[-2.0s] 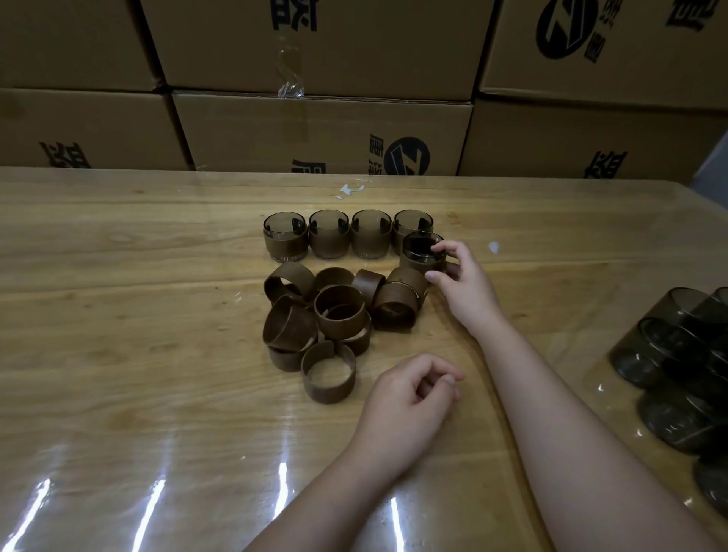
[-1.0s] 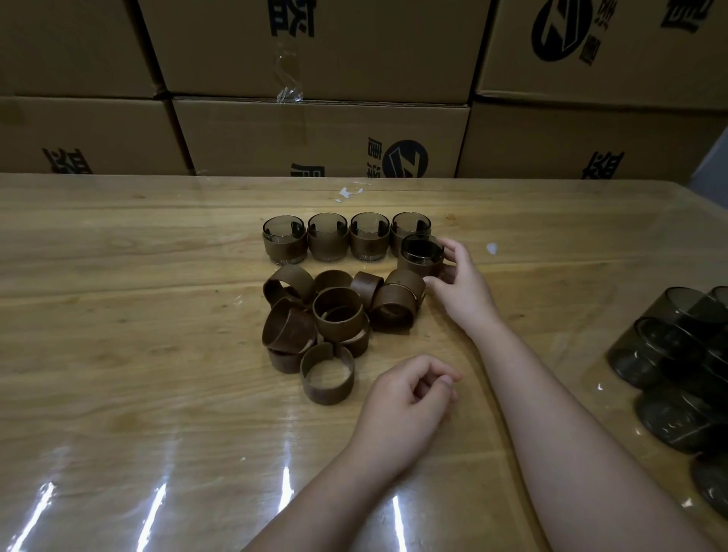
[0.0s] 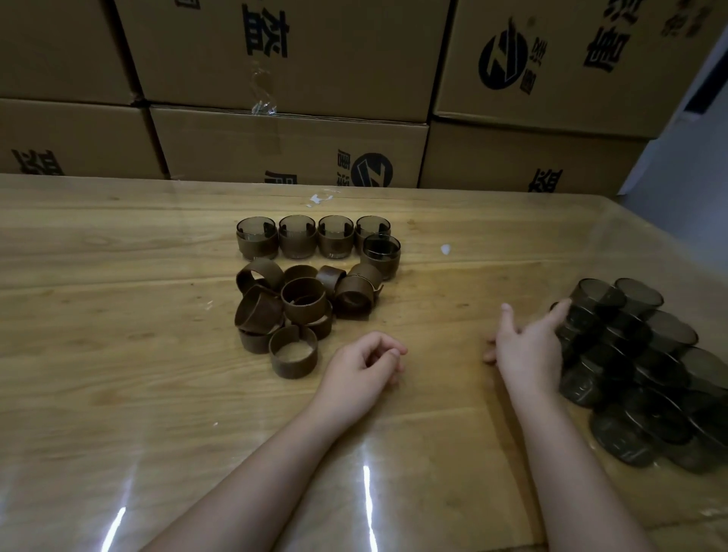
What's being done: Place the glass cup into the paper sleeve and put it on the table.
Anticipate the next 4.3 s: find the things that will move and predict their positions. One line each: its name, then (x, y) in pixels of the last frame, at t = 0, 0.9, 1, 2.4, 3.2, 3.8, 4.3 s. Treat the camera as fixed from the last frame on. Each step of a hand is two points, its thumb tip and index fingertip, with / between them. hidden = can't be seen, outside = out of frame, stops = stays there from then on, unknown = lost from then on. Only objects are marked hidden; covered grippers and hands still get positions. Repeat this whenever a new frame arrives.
smoky glass cup: (572, 328) (409, 293) (394, 302) (387, 308) (373, 297) (390, 304) (372, 297)
left hand: (394, 350)/(408, 352) (372, 321)/(375, 302) (374, 320)/(366, 296) (381, 329)/(367, 291) (379, 325)/(349, 284) (379, 321)/(363, 288) (376, 325)/(346, 284)
right hand: (507, 305)/(573, 301) (419, 310)/(420, 305) (416, 308)/(415, 305) (407, 313)/(405, 276) (419, 305)/(399, 280) (428, 302)/(405, 280) (433, 300)/(404, 279)

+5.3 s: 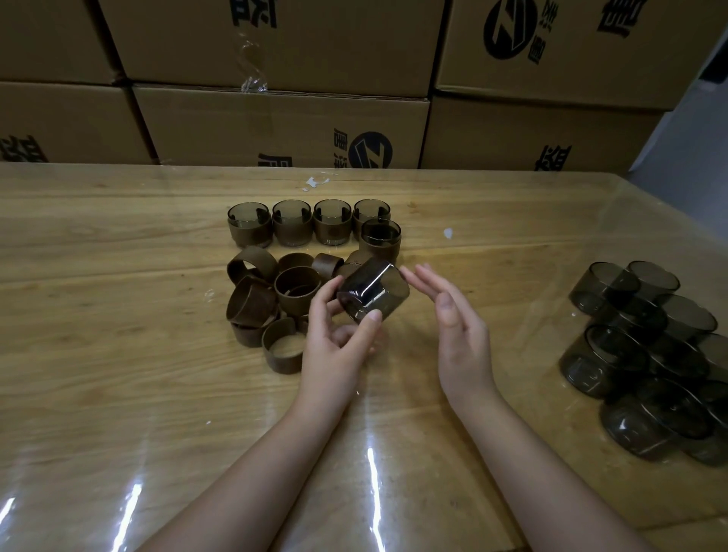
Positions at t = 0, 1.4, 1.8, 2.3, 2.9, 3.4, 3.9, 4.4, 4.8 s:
smoky glass cup: (373, 290) (390, 304) (392, 296) (398, 295) (362, 328) (367, 346) (368, 338) (373, 346) (366, 347)
left hand: (376, 316)/(348, 275) (383, 322)/(351, 272) (387, 314)/(352, 277) (383, 322)/(359, 280) (367, 310)/(366, 293) (362, 310)/(386, 307) (382, 323)/(376, 300) (374, 314)/(380, 308) (357, 303)/(383, 310)
right hand: (435, 288)/(405, 267) (385, 318)/(409, 278) (395, 310)/(417, 271) (399, 306)/(421, 269) (370, 324)/(366, 281) (346, 348)/(342, 320) (383, 312)/(363, 299) (374, 312)/(368, 300) (337, 349)/(350, 306)

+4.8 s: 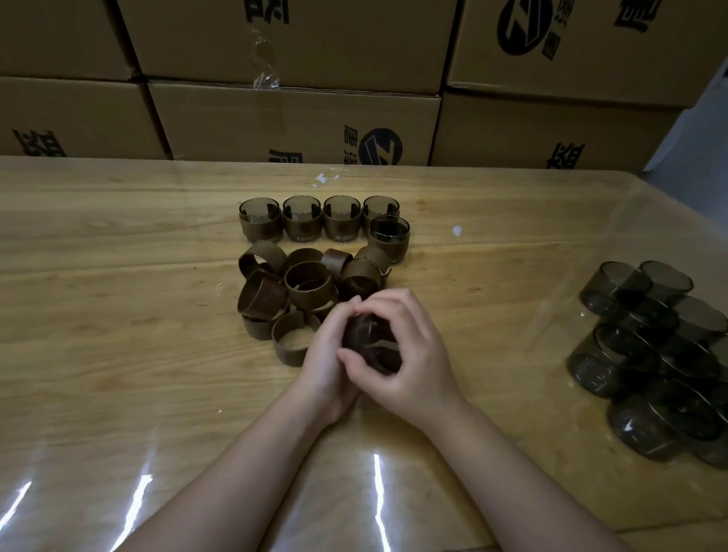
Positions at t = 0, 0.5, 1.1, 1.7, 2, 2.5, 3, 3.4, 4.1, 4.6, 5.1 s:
smoky glass cup: (373, 341) (398, 330) (366, 324) (379, 323) (386, 319) (380, 308) (397, 325) (386, 314) (374, 301) (395, 332) (391, 330)
brown paper sleeve: (374, 257) (374, 257) (374, 257) (374, 257) (374, 257) (374, 257) (374, 257) (374, 257) (438, 276) (411, 309) (397, 312)
left hand: (365, 298)/(391, 306) (395, 308)/(392, 323) (381, 301)/(384, 306) (359, 290)/(404, 306) (389, 330)/(379, 286) (389, 316)/(348, 261) (423, 351)/(395, 297) (391, 319)/(388, 296) (363, 291)/(381, 282) (374, 303)/(400, 293) (374, 299)/(391, 295)
right hand: (345, 342)/(358, 301) (421, 288)/(387, 298) (388, 300)/(367, 284) (398, 278)/(362, 292) (424, 278)/(388, 286) (400, 281)/(371, 284) (429, 261)/(399, 263) (393, 244)/(388, 242) (433, 303)/(429, 285) (454, 301)/(436, 310) (434, 301)/(403, 290)

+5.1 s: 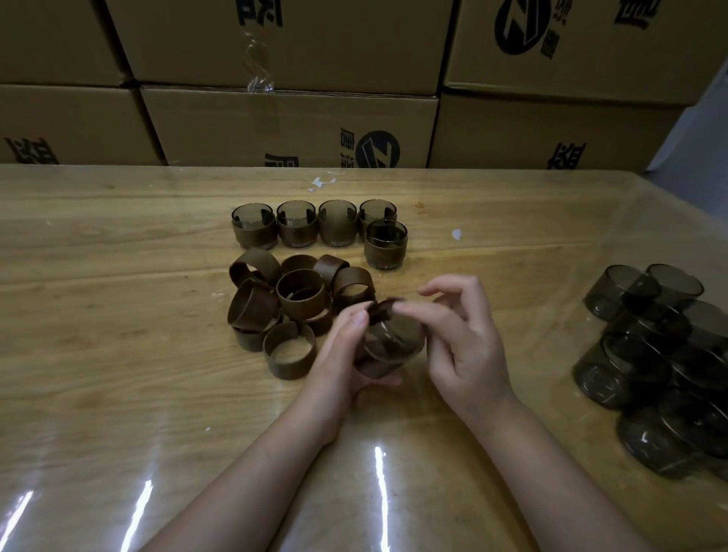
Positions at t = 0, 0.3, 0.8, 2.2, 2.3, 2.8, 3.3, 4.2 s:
smoky glass cup: (387, 341) (383, 330) (380, 330) (373, 318) (376, 318) (385, 319) (381, 316) (394, 307)
brown paper sleeve: (392, 324) (386, 321) (389, 325) (371, 319) (374, 319) (381, 319) (372, 315) (391, 306)
left hand: (368, 310)/(388, 303) (360, 312)/(375, 299) (378, 322)/(378, 300) (346, 299)/(379, 297) (351, 298)/(382, 296) (357, 297)/(385, 290) (362, 300)/(376, 290) (386, 323)/(373, 279)
right hand: (432, 311)/(399, 299) (407, 304)/(388, 275) (415, 300)/(381, 293) (400, 298)/(368, 293) (400, 298)/(367, 295) (407, 302)/(374, 287) (408, 295)/(379, 287) (409, 290)/(377, 277)

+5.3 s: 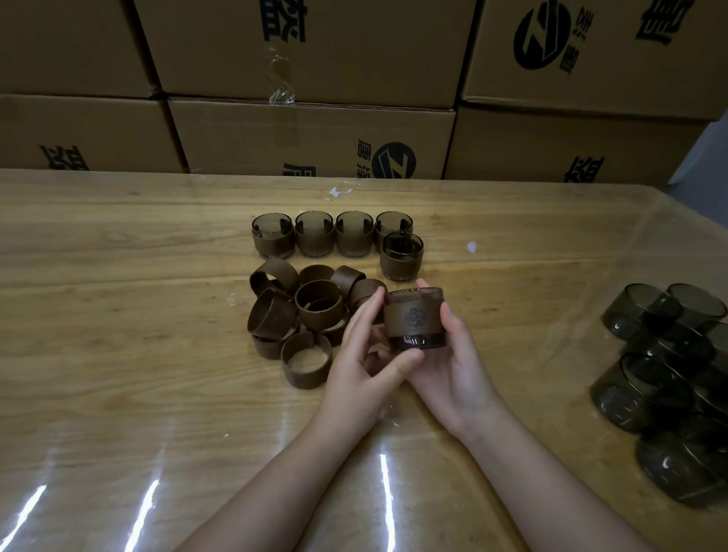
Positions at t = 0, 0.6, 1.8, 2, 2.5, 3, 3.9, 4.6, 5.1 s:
smoky glass cup: (414, 319) (409, 317) (402, 325) (402, 327) (409, 318) (367, 231) (365, 256) (359, 256) (359, 256)
brown paper sleeve: (414, 316) (408, 317) (402, 324) (402, 326) (409, 318) (368, 239) (367, 263) (359, 262) (359, 262)
left hand: (424, 354)/(386, 290) (413, 352)/(383, 290) (399, 365)/(384, 303) (399, 363)/(386, 302) (401, 308)/(411, 302) (358, 224)/(363, 216) (359, 253)/(362, 248) (352, 268)/(328, 258) (361, 292)/(334, 276)
right hand: (438, 299)/(406, 280) (423, 299)/(384, 301) (413, 313)/(406, 283) (409, 318)/(407, 284) (428, 317)/(419, 289) (462, 302)/(433, 307) (439, 313)/(423, 316) stops

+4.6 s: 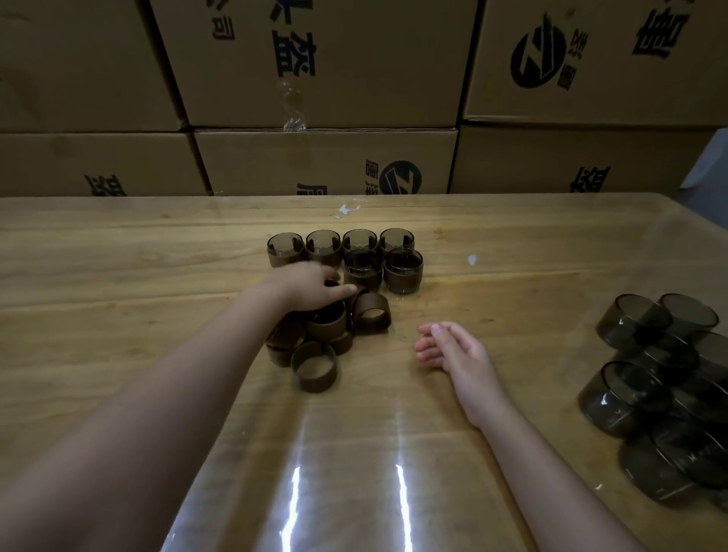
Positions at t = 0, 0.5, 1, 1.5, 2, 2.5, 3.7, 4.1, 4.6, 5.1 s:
brown paper sleeve: (371, 313) (371, 313) (443, 315) (445, 327) (387, 341) (387, 341) (387, 341) hidden hidden hidden
smoky glass cup: (622, 398) (622, 398) (622, 398) (622, 398) (622, 398) (624, 399) (411, 371) (389, 349) (372, 350) (373, 338)
left hand: (356, 283)/(335, 274) (363, 305)/(340, 290) (412, 358)/(414, 376) (425, 391)/(422, 427) (411, 378)/(420, 405) (404, 379)/(418, 401) (420, 389)/(406, 338) (373, 342)/(400, 340) (354, 333)/(403, 340) (356, 347)/(398, 331)
right hand: (432, 326)/(416, 330) (430, 325)/(416, 329) (444, 326)/(439, 315) (452, 324)/(457, 314) (419, 351)/(410, 333) (511, 359)/(530, 347) (435, 327)/(413, 337) (430, 334)/(419, 299) (376, 363)/(386, 307) (401, 340)/(398, 303)

